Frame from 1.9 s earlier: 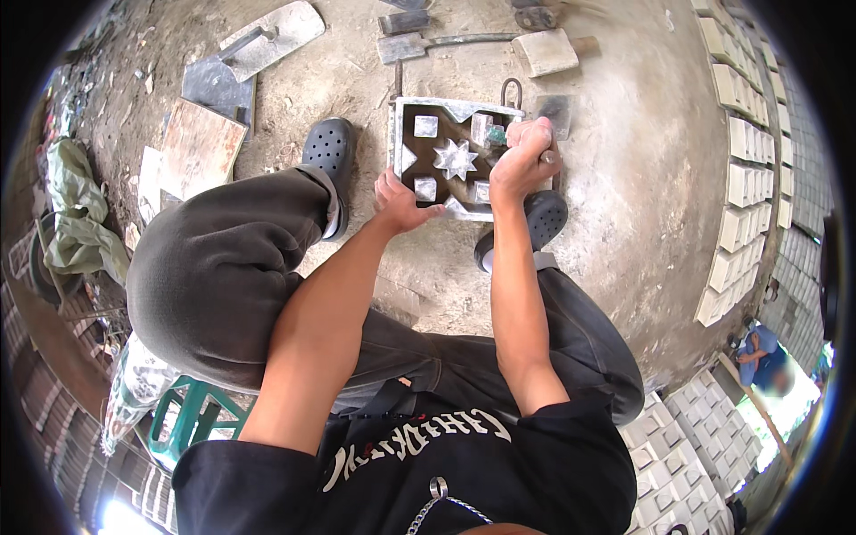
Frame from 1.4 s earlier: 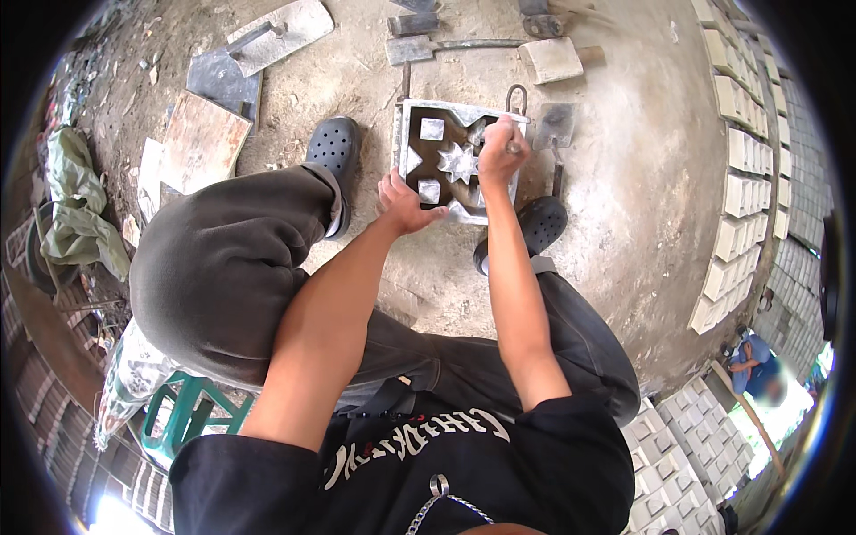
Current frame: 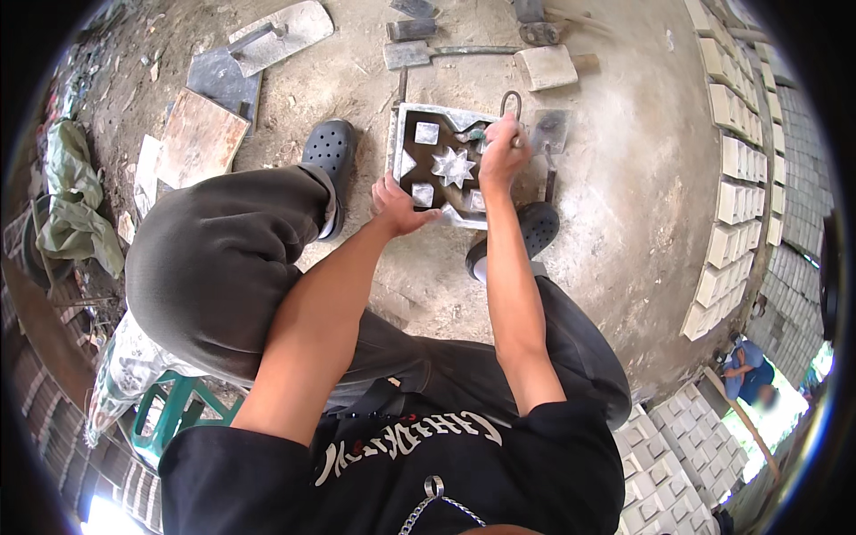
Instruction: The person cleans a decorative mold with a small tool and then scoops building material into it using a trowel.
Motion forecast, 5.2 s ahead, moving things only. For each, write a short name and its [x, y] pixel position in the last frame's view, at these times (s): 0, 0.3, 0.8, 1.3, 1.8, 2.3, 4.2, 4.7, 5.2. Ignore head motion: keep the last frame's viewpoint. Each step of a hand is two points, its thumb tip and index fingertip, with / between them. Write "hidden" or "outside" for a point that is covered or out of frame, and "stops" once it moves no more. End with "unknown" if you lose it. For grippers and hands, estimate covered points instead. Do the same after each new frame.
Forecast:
small green-handled brush: [477, 134] [478, 140] [494, 137] [475, 133] [474, 135] [474, 132] [500, 162] [499, 159] [488, 157]
left hand: [442, 219]/[387, 173] [440, 217]/[386, 171] [440, 216]/[384, 175] [441, 213]/[386, 172] [440, 213]/[384, 171] [417, 180]/[373, 158] [446, 186]/[400, 129] stops
right hand: [513, 119]/[496, 135] [525, 120]/[510, 142] [525, 116]/[506, 129] [513, 109]/[496, 125] [510, 119]/[491, 131] [485, 112]/[492, 122] [505, 146]/[499, 167] [519, 157]/[515, 174] [503, 155]/[502, 171]

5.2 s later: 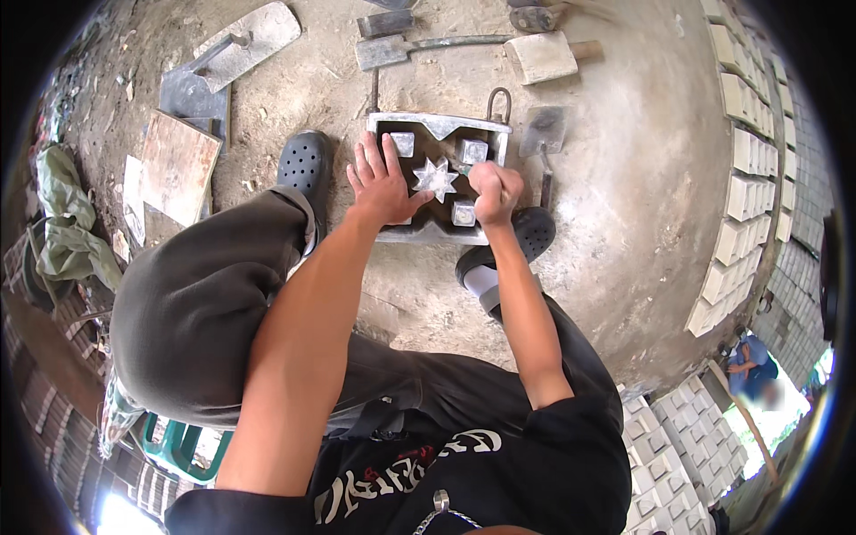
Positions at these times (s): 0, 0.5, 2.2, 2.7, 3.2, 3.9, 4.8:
small green-handled brush: [469, 171] [479, 178] [493, 172] [502, 154] [480, 157] [466, 152] [454, 155]
right hand: [486, 169]/[486, 186] [515, 158]/[502, 178] [487, 139]/[474, 160] [488, 129]/[475, 149] [490, 124]/[474, 142] [488, 121]/[471, 138] [509, 139]/[482, 153]

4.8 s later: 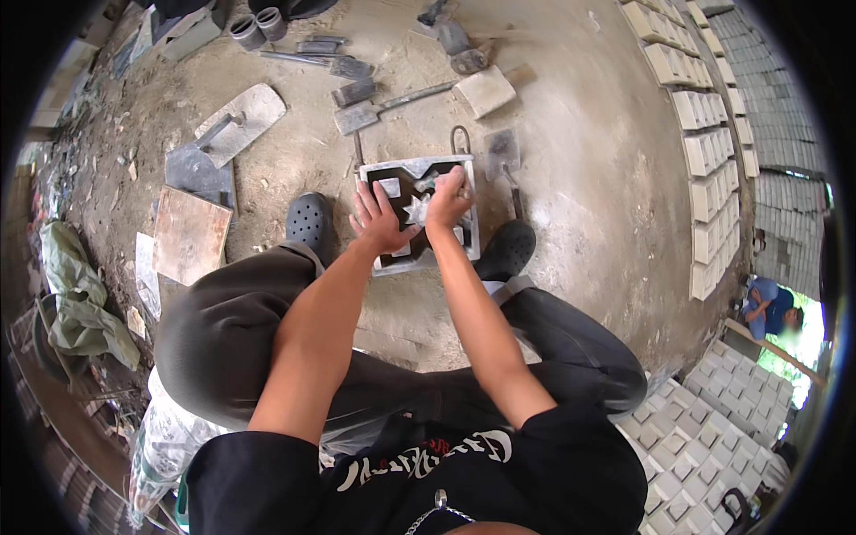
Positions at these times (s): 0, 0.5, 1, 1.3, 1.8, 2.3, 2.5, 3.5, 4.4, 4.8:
small green-handled brush: [432, 186] [446, 182] [417, 186] [416, 185] [430, 188] [422, 185] [429, 186] [422, 180] [442, 182] [472, 181]
right hand: [472, 162]/[454, 179] [477, 156]/[462, 175] [435, 157]/[432, 180] [431, 165]/[430, 183] [443, 170]/[445, 189] [436, 170]/[439, 189] [442, 160]/[437, 180] [439, 147]/[434, 168] [472, 150]/[474, 175] [480, 145]/[480, 177]

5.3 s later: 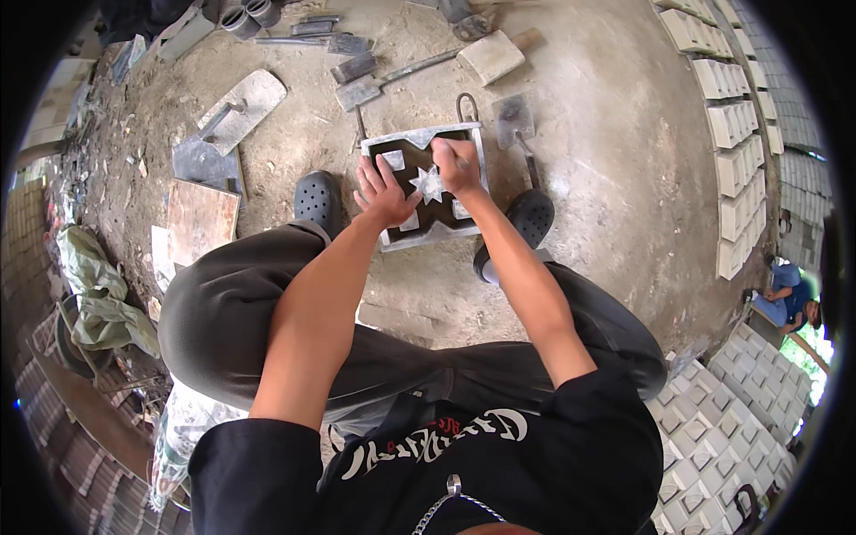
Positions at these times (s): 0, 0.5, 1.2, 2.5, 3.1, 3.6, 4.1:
small green-handled brush: [439, 154] [446, 145] [450, 146] [498, 142] [497, 164] [494, 164] [496, 196]
right hand: [439, 133]/[445, 151] [453, 119]/[453, 141] [468, 112]/[465, 135] [527, 106]/[522, 137] [473, 138]/[466, 162] [481, 132]/[471, 155] [505, 135]/[493, 165]

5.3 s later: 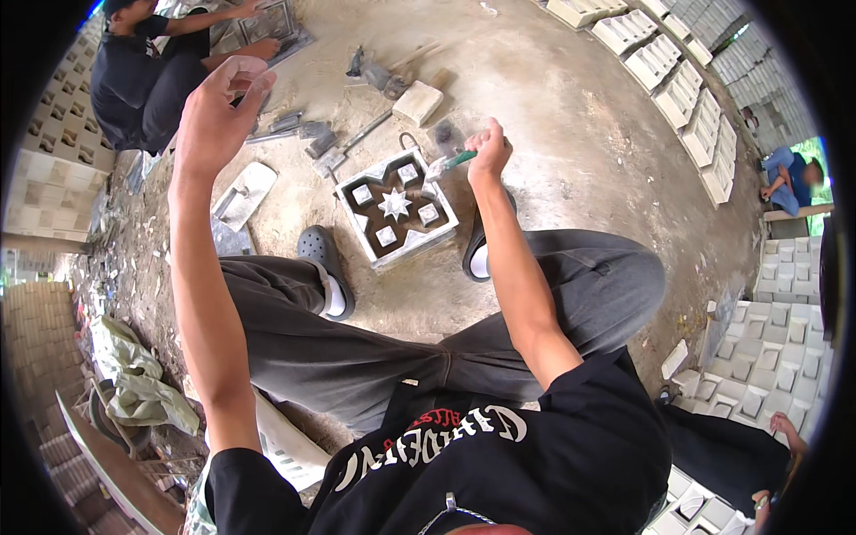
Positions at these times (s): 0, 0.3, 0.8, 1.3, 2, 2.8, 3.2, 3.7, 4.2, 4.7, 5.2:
small green-handled brush: [457, 159] [468, 174] [470, 219] [460, 221] stops
square-bladed metal scoop trowel: [451, 140] [451, 140] [451, 140] [449, 135] [444, 61] hidden hidden outside [379, 1] [361, 6] outside
left hand: [270, 76]/[262, 69] [272, 73]/[264, 60] [304, 142]/[286, 114] [357, 144]/[342, 114] [385, 146]/[365, 144] outside [508, 14]/[486, 34] outside outside/[395, 4] outside outside
right hand: [492, 120]/[489, 144] [511, 162]/[495, 162] [489, 229]/[483, 240] [491, 203]/[508, 195] [490, 174]/[500, 180] [655, 72]/[651, 82] [620, 17]/[629, 37] outside [395, 28]/[400, 34] [361, 15]/[367, 20] outside

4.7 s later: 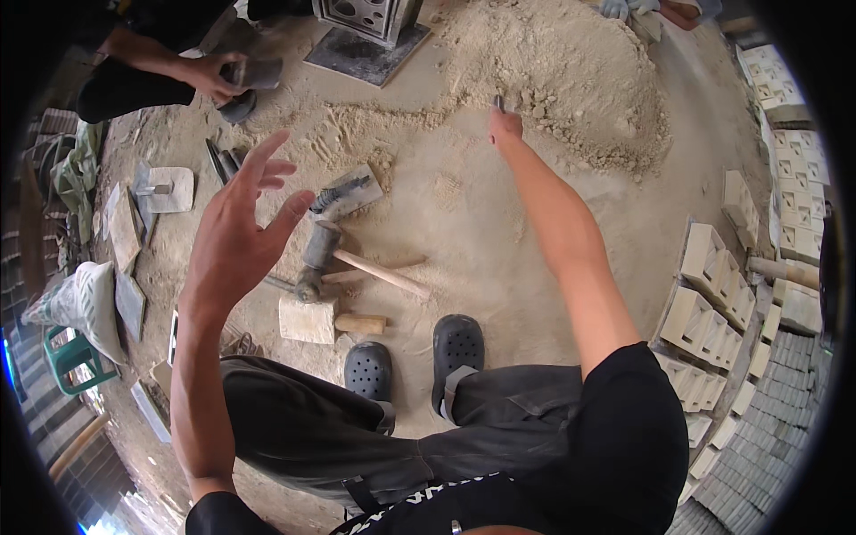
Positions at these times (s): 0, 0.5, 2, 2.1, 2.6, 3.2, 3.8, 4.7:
square-bladed metal scoop trowel: [499, 102] [533, 112] [531, 163] [518, 142] [510, 216] [515, 145] [500, 146] [226, 337]
left hand: [311, 197]/[288, 134] [311, 218]/[294, 149] [307, 196]/[287, 132] [310, 193]/[291, 130] [299, 201]/[279, 134] [244, 310]/[209, 236] [146, 321]/[129, 304] [182, 349]/[175, 333]
right hand: [494, 108]/[493, 122] [541, 147]/[547, 136] [531, 203]/[535, 178] [522, 191]/[526, 166] [525, 209]/[521, 215] [511, 139]/[510, 147] [524, 142]/[526, 153] [268, 343]/[265, 320]

